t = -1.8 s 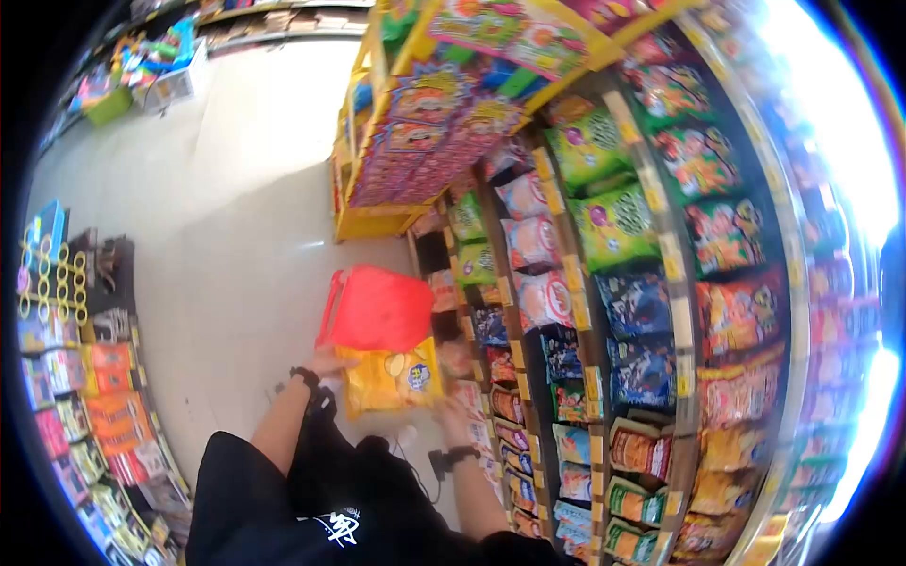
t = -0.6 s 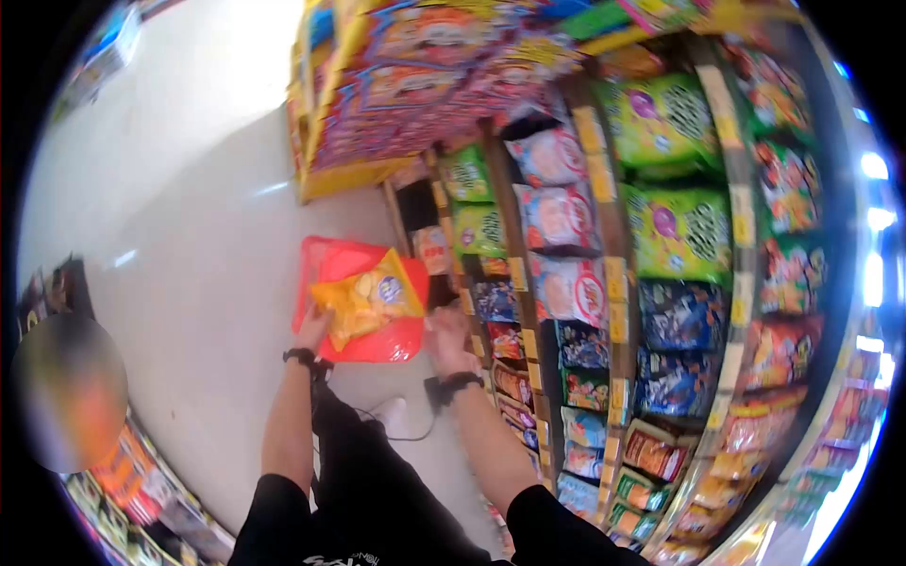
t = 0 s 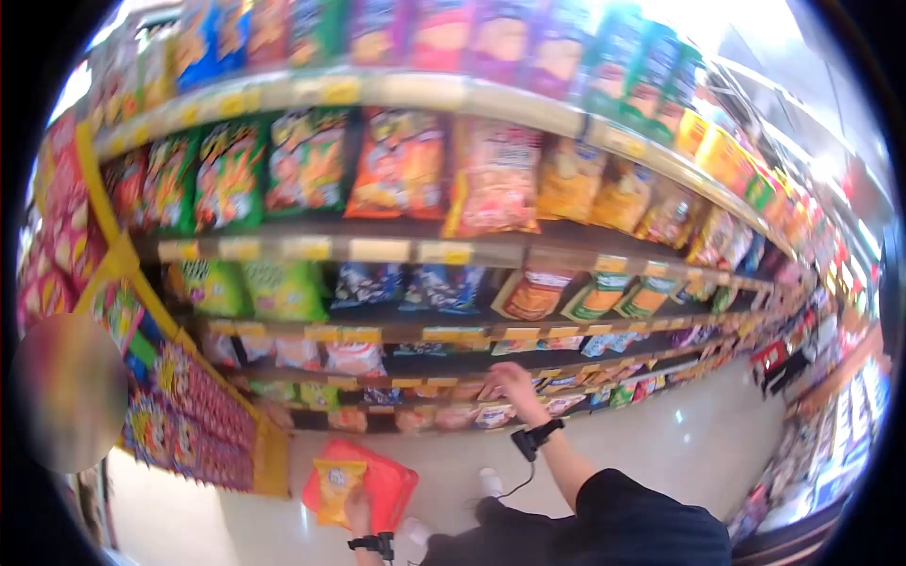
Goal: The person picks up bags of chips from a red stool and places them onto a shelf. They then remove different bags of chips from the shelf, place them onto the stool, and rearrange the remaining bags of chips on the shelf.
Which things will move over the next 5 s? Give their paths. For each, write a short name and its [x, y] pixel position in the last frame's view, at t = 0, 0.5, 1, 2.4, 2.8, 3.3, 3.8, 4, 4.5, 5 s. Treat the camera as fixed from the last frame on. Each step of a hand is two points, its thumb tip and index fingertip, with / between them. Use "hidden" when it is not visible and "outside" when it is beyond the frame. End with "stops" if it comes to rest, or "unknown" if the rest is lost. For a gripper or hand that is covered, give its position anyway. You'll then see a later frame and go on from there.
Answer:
yellow chip bag with blue logo: [571, 180] [571, 180] [571, 180] [567, 331] [440, 445] [407, 502] [388, 504] [383, 493] [376, 494] [376, 494]
left hand: [364, 491]/[365, 488] [511, 369]/[511, 364] [592, 223]/[574, 198] [550, 388]/[523, 353] [442, 492]/[415, 478] [378, 527]/[383, 525] [361, 525]/[366, 526] [368, 516]/[365, 516] [383, 514]/[388, 515] [511, 426]/[512, 429]
right hand: [496, 371]/[492, 368] [646, 339]/[641, 338] [666, 270]/[658, 260] [605, 336]/[582, 309] [462, 402]/[458, 403] [427, 467]/[429, 466] [409, 474]/[410, 472] [400, 463]/[398, 455] [448, 439]/[445, 432] [603, 379]/[598, 377]

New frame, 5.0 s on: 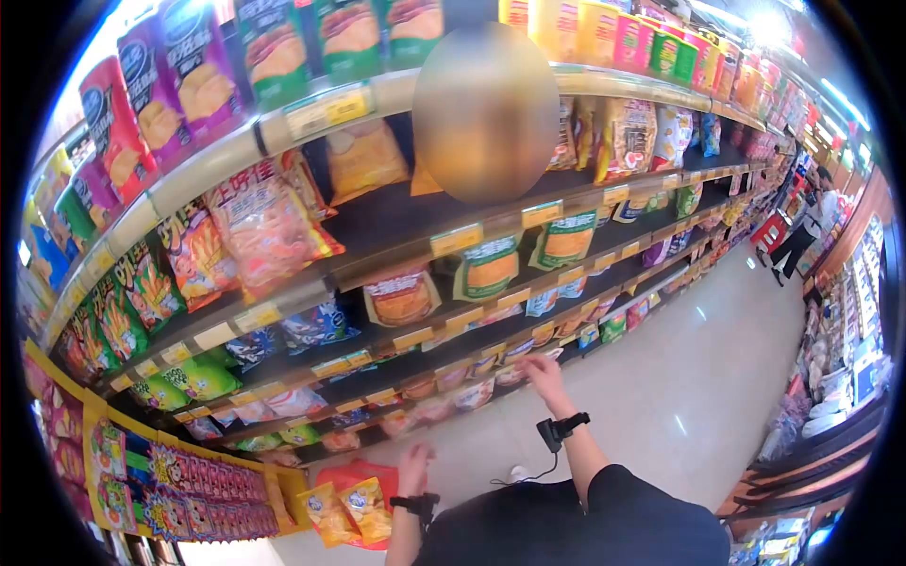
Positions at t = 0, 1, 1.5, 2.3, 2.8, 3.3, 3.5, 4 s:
yellow chip bag with blue logo: [457, 147] [463, 151] [465, 168] [514, 419] outside outside outside [330, 529]
left hand: [424, 442]/[429, 442] [447, 160]/[431, 149] [467, 152]/[456, 137] [530, 479]/[497, 472] outside outside outside [304, 555]/[309, 548]
right hand: [523, 363]/[519, 361] [532, 143]/[526, 138] [513, 111]/[492, 99] [571, 401]/[525, 389] outside [381, 554]/[386, 550] [361, 516]/[364, 514] [336, 494]/[342, 494]

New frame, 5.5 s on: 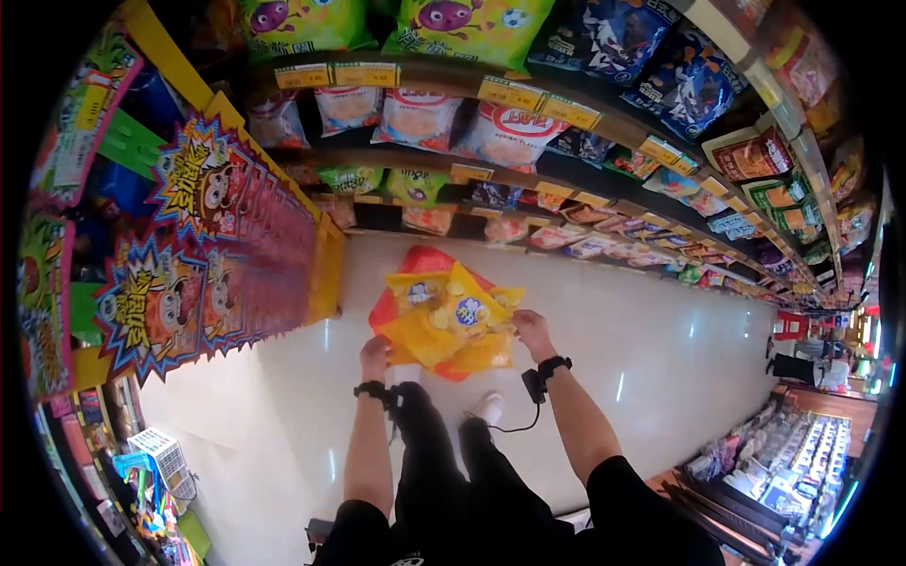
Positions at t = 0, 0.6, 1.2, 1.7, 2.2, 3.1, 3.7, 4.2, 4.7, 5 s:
yellow chip bag with blue logo: [450, 320] [492, 353] [716, 424] [776, 325] [817, 211] [823, 143] [815, 119] [824, 127] [839, 133] [835, 134]
left hand: [381, 337]/[382, 334] [418, 356]/[417, 350] [684, 430]/[683, 424] [742, 361]/[741, 358] [819, 260]/[811, 252] [835, 173]/[830, 170] [836, 146]/[830, 141] [852, 136]/[843, 130] [862, 154]/[856, 143] [871, 203]/[867, 197]
right hand: [514, 316]/[513, 311] [580, 361]/[576, 354] [767, 467]/[769, 466] [842, 353]/[843, 352] [871, 232]/[869, 229] [867, 167]/[862, 156] [858, 148]/[856, 135] [839, 202]/[835, 193] [830, 181]/[829, 171] [843, 213]/[841, 205]

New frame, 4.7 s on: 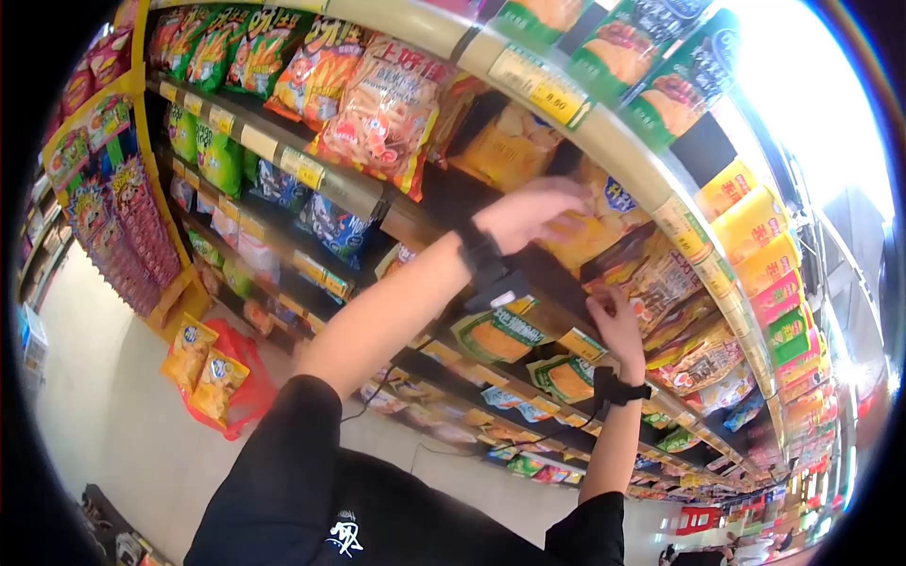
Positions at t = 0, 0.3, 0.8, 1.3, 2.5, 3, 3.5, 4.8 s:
yellow chip bag with blue logo: [218, 386] [218, 386] [218, 386] [219, 385] [514, 212] [503, 165] [511, 174] [504, 166]
yellow chip bag with blue logo: [595, 215] [586, 219] [586, 219] [586, 219] [586, 219] [586, 219] [581, 229] [569, 214]
left hand: [579, 196]/[586, 193] [481, 228]/[501, 232] [191, 422]/[197, 422] [216, 416]/[217, 417] [461, 265]/[475, 263] [488, 182]/[497, 182] [484, 162]/[492, 191] [155, 387]/[162, 387]
right hand: [592, 298]/[596, 286] [572, 324]/[571, 314] [277, 373]/[276, 373] [241, 372]/[243, 373] [548, 243]/[593, 217] [503, 221]/[539, 191] [533, 224]/[554, 225] [258, 319]/[259, 320]

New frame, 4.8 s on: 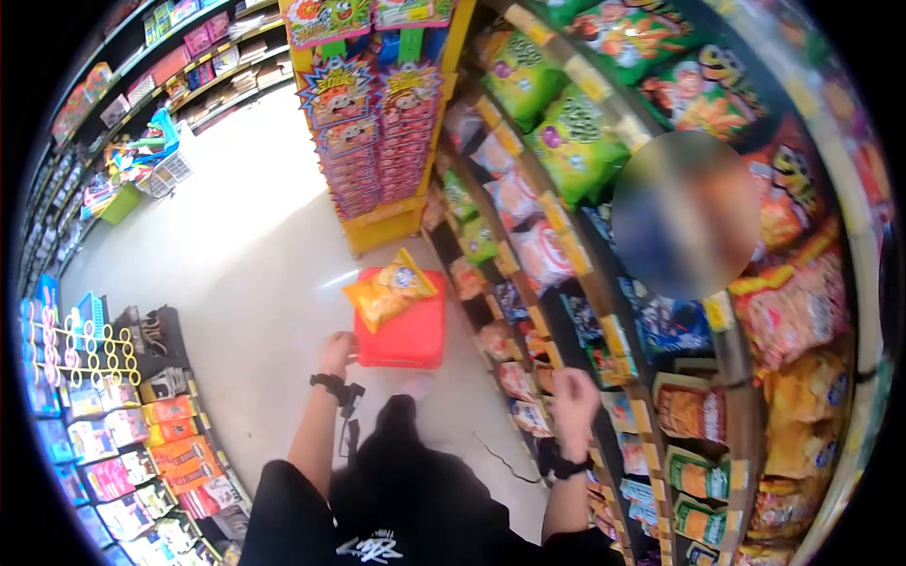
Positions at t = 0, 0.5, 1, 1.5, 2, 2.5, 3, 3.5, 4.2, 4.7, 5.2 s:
yellow chip bag with blue logo: [389, 290] [384, 281] [408, 295] [647, 443] [792, 512] [794, 500] [789, 484] [788, 489] [791, 493] [790, 489] [793, 496]
left hand: [350, 332]/[356, 332] [352, 292]/[356, 292] [357, 301]/[362, 300] [560, 427]/[565, 435] [759, 503]/[762, 497] [782, 477]/[790, 455] [775, 455]/[780, 433] [771, 465]/[786, 442] [768, 475]/[781, 444] [773, 471]/[779, 446] [781, 486]/[779, 455]
right hand: [558, 375]/[557, 376] [424, 284]/[424, 285] [457, 306]/[453, 302] [663, 475]/[681, 460] [789, 508]/[810, 505] [780, 508]/[797, 514] [779, 509]/[779, 498] [779, 510]/[773, 499] [780, 509]/[771, 497] [777, 496]/[762, 492] [779, 497]/[764, 496]

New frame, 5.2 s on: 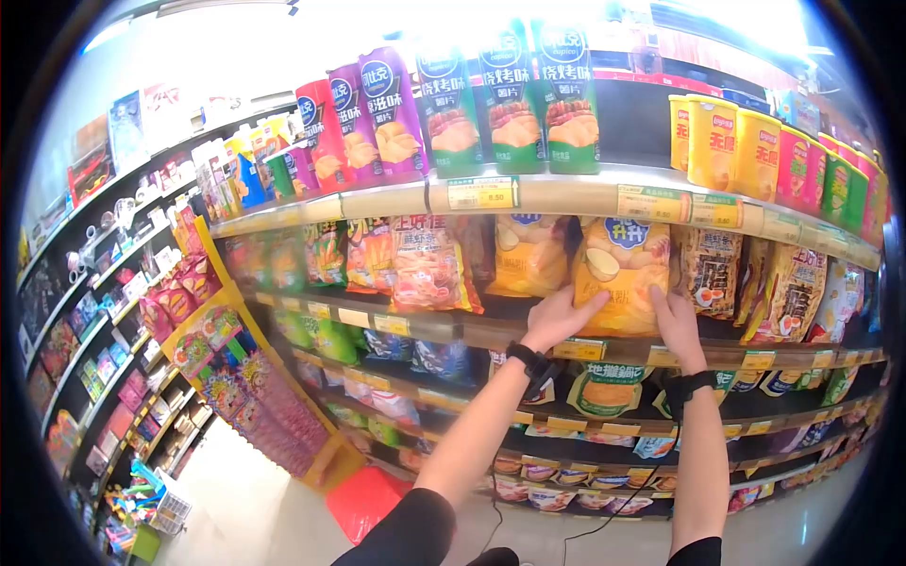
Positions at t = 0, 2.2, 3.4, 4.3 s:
yellow chip bag with blue logo: [620, 273] [535, 314] stops
left hand: [605, 293]/[589, 289] outside outside outside
right hand: [654, 287]/[659, 307] [510, 323]/[528, 350] [524, 317]/[545, 341] [517, 324]/[539, 345]

